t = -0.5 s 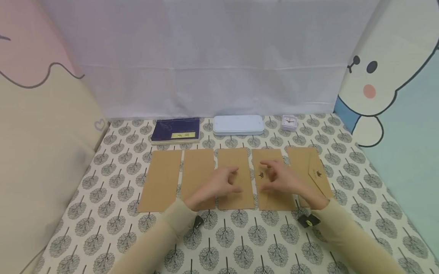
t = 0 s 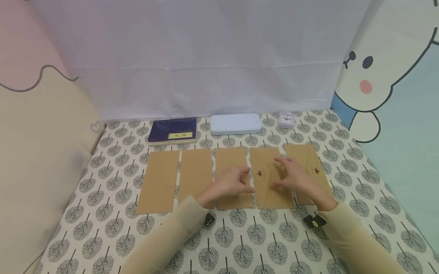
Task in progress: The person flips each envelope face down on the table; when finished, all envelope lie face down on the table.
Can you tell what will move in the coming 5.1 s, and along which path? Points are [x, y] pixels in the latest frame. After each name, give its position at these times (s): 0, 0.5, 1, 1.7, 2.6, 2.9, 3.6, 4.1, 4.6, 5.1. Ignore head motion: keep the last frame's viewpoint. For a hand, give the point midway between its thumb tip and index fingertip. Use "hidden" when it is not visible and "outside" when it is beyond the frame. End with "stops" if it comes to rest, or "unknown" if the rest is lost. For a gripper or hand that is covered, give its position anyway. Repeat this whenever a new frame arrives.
brown kraft envelope: [270, 177] [270, 177] [270, 176] [272, 174] [271, 172] [270, 169] [271, 167] [269, 166] [268, 169] [269, 172]
left hand: [251, 179] [257, 179] [259, 180] [261, 183] [270, 169] [272, 165] [268, 156] [259, 159] [254, 172] [254, 176]
right hand: [272, 171] [274, 172] [276, 170] [282, 163] [271, 168] [268, 166] [271, 165] [273, 169] [275, 172] [275, 174]

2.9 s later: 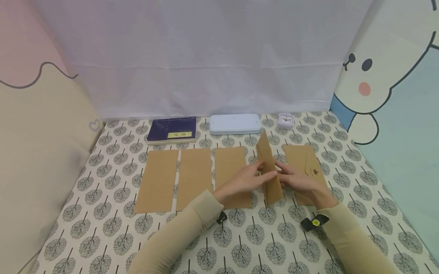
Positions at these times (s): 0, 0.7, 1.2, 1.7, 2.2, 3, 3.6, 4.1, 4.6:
left hand: [271, 166] [267, 156] [258, 159] [253, 172] [254, 176] [257, 183] [265, 174] [276, 168] [289, 172]
right hand: [267, 166] [271, 166] [273, 170] [274, 173] [274, 174] [275, 177] [288, 173] [304, 175] [313, 174]

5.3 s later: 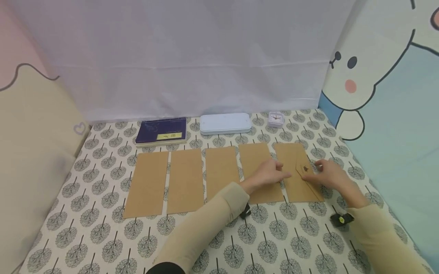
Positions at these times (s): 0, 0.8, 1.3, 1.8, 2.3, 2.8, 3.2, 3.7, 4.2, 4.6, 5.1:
brown kraft envelope: [298, 171] [299, 171] [300, 168] [299, 165] [298, 162] [295, 164] [295, 162] [293, 166] stops
left hand: [287, 170] [287, 175] [289, 175] [299, 164] [304, 162] [295, 155] [289, 156] [284, 173] [281, 181] [284, 180] [281, 175]
right hand: [308, 170] [312, 168] [308, 163] [301, 168] [298, 163] [297, 164] [298, 165] [299, 167] stops

